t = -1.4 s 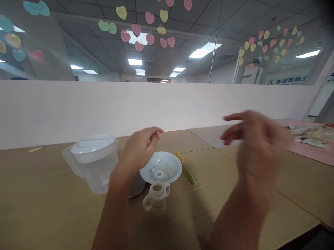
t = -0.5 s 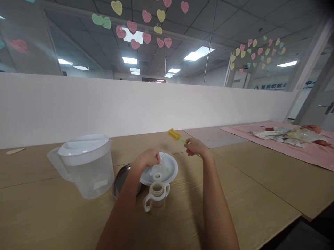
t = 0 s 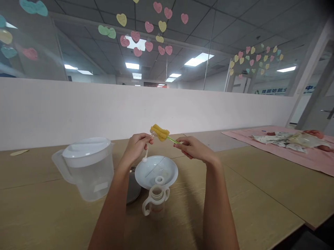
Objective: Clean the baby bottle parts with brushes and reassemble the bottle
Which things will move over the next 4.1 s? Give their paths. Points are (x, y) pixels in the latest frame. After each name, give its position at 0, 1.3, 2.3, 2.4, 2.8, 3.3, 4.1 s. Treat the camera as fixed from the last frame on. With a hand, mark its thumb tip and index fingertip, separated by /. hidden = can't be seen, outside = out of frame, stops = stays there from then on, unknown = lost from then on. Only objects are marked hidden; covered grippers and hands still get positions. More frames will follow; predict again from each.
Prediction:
yellow sponge brush with green handle: (171, 139) (162, 148) (178, 146) (178, 146) (178, 146) (179, 147) (172, 147)
bottle nipple with weighted straw: (147, 147) (141, 136) (127, 185) (127, 185) (122, 186) stops
clear bottle cap: (164, 172) (164, 172) (164, 172) (164, 172) (164, 172) (151, 151) (150, 148)
left hand: (151, 136)/(153, 143) (141, 129)/(144, 127) (133, 173)/(129, 170) (137, 169)/(133, 167) (160, 164)/(158, 164) (154, 152)/(154, 154) (162, 154)/(165, 137)
right hand: (174, 146)/(177, 151) (170, 152)/(175, 160) (185, 151)/(193, 157) (185, 151)/(191, 157) (184, 151)/(185, 156) (184, 150)/(185, 156) (178, 150)/(180, 153)

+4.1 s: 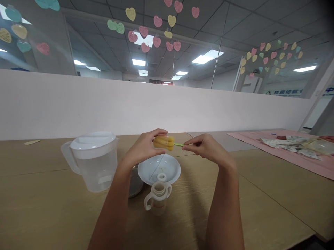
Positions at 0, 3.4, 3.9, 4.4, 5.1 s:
yellow sponge brush with green handle: (176, 144) (193, 131) (192, 133) stops
clear bottle cap: (156, 143) hidden hidden (135, 168) (135, 168)
right hand: (183, 148)/(184, 151) (197, 132)/(199, 141) stops

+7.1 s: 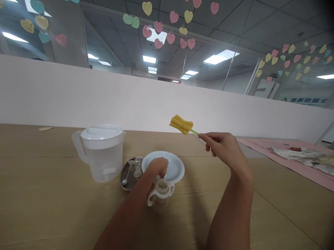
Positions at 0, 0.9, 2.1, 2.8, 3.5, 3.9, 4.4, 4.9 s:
yellow sponge brush with green handle: (194, 133) (195, 140) (195, 143) (205, 131) (213, 121) (209, 115) (183, 125) (191, 121)
clear baby bottle with white handles: (162, 193) (162, 193) (162, 193) (162, 193) (165, 197) (170, 144) (167, 137) (168, 135)
white bottle collar ring: (162, 174) (171, 131) (137, 172) stops
left hand: (162, 180)/(165, 173) (170, 136)/(167, 131) (138, 169)/(137, 168) (159, 159)/(157, 159) (169, 202)/(175, 179) (175, 145)/(171, 131) (171, 138)/(161, 123) (168, 133)/(163, 120)
right hand: (201, 134)/(203, 147) (202, 144)/(214, 157) (201, 147)/(206, 156) (209, 137)/(207, 140) (219, 136)/(214, 125) (194, 132)/(189, 125) (175, 143)/(176, 134) (177, 139)/(174, 132)

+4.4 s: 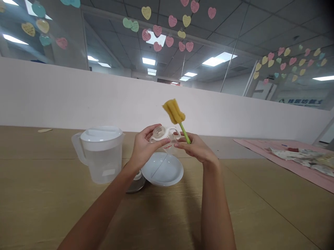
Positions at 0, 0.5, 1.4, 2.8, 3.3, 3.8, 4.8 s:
yellow sponge brush with green handle: (182, 126) (189, 123) (175, 126) hidden (181, 166) (183, 175) (183, 175)
clear baby bottle with white handles: (166, 138) (167, 137) (159, 138) (192, 181) hidden hidden (178, 201)
left hand: (170, 140)/(160, 125) (166, 135)/(161, 122) (166, 138)/(159, 128) (202, 184)/(191, 157) unknown

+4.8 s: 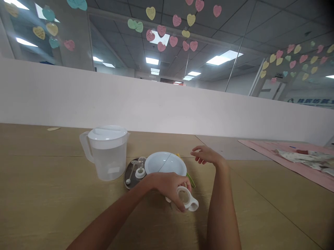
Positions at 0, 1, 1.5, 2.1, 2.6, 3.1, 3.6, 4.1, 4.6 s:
clear baby bottle with white handles: (181, 199) (174, 200) stops
bottle nipple with weighted straw: (131, 172) hidden hidden (157, 144) (162, 142) (159, 144) (161, 142) (159, 147) (160, 141)
thin wire straw brush: (164, 163) (164, 163) (168, 167) (169, 170) (190, 125) (191, 129) (191, 125) (189, 133) (180, 134)
right hand: (191, 154)/(192, 153) (168, 165)/(164, 165) (167, 163)/(168, 164) (167, 165)/(167, 166) (179, 131)/(176, 135) (181, 130)/(176, 133) (177, 131)/(173, 135) (213, 117)/(201, 121) (200, 115)/(194, 130)

